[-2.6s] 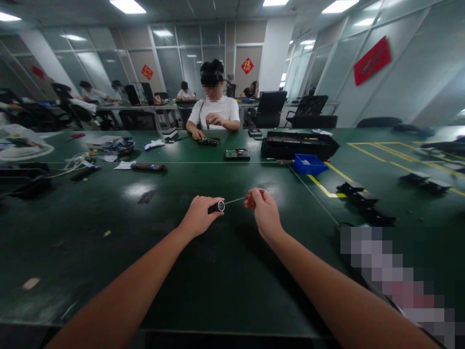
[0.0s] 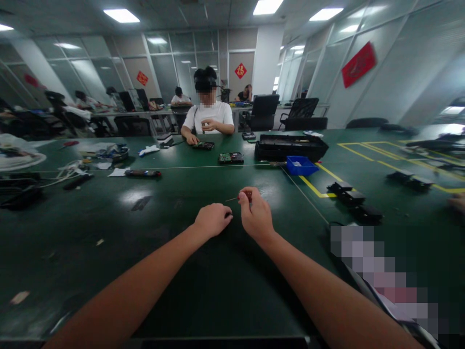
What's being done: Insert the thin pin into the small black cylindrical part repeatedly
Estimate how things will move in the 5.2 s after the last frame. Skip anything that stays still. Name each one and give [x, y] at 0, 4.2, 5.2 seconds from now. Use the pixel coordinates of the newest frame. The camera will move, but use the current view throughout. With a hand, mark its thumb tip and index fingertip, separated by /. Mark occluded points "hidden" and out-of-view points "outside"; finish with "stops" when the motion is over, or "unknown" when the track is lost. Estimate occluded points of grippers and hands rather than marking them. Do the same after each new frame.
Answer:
thin pin tool with reddish handle: [239, 198] [235, 200] [231, 204]
black cylinder with silver rim: hidden [46, 218] [212, 212]
left hand: [234, 216]/[232, 217] [55, 216]/[50, 208] [212, 217]/[219, 204]
right hand: [242, 193]/[239, 194] [237, 196]/[235, 197] [231, 200]/[232, 205]

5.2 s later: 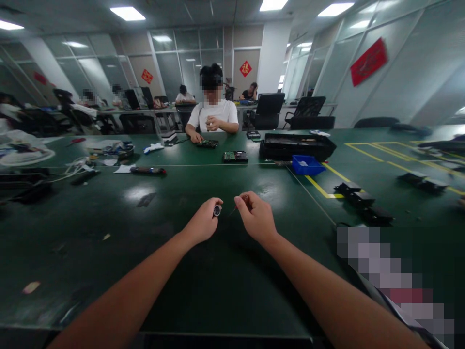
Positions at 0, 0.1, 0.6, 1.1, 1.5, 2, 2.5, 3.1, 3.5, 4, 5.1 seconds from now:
right hand: [237, 198]/[237, 203] [239, 197]/[237, 199] [238, 198]/[236, 197] [236, 195]/[243, 211] [231, 200]/[240, 213] [231, 205]/[229, 201] [234, 204]/[230, 192] [232, 205]/[229, 193] [231, 205]/[229, 194] [236, 196]/[234, 199] [239, 196]/[238, 199]

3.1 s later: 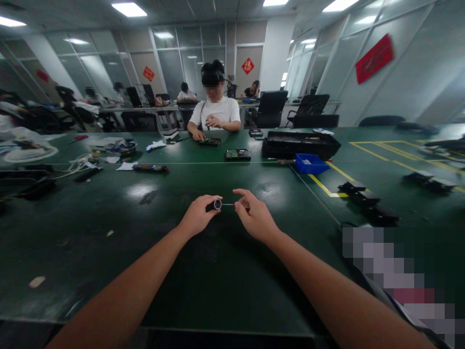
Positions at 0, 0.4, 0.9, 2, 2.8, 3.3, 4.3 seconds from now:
thin pin tool with reddish handle: [235, 205] [233, 204] [235, 200] [238, 201] [247, 192] stops
black cylinder with silver rim: [215, 205] [214, 204] [215, 204] [218, 207] [209, 196] [235, 211] [142, 194]
left hand: [219, 210]/[223, 198] [218, 209]/[222, 198] [219, 210]/[222, 198] [222, 214]/[227, 200] [219, 196]/[216, 190] [243, 215]/[244, 209] [148, 181]/[152, 179]
right hand: [236, 203]/[232, 191] [235, 203]/[233, 192] [240, 194]/[237, 197] [243, 194]/[241, 197] [248, 191]/[246, 189] stops

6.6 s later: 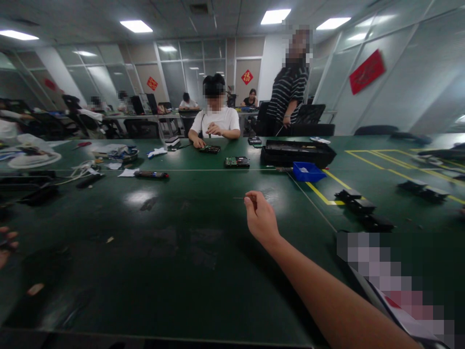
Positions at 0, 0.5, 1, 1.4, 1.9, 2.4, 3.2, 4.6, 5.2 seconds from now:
thin pin tool with reddish handle: [246, 198] [245, 197] [245, 198] [239, 204] [236, 207] [238, 207] [236, 207] [236, 209] [235, 212]
black cylinder with silver rim: hidden hidden [76, 208] [166, 194] [221, 215] [217, 211] stops
right hand: [247, 198]/[245, 196] [247, 199]/[245, 196] [246, 199]/[243, 196] [240, 201]/[240, 201] [236, 204]/[238, 208] [246, 198]/[242, 199] [241, 198]/[242, 209] [240, 204]/[237, 197] [238, 208]/[234, 205]

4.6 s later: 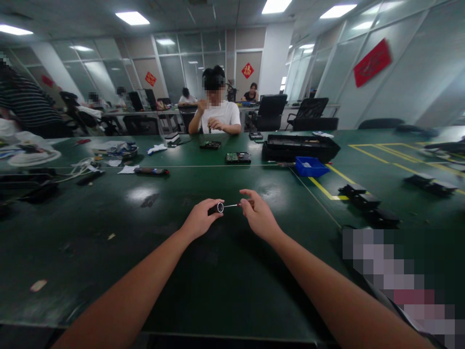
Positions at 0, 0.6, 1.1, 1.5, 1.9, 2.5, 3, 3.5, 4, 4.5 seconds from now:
right hand: [242, 200]/[238, 193] [240, 204]/[236, 201] [242, 202]/[239, 199] [241, 202]/[240, 200] [244, 196]/[240, 203] [245, 195]/[239, 199] [252, 193]/[246, 198] [252, 191]/[247, 197] [244, 197]/[242, 201] [248, 195]/[247, 197]

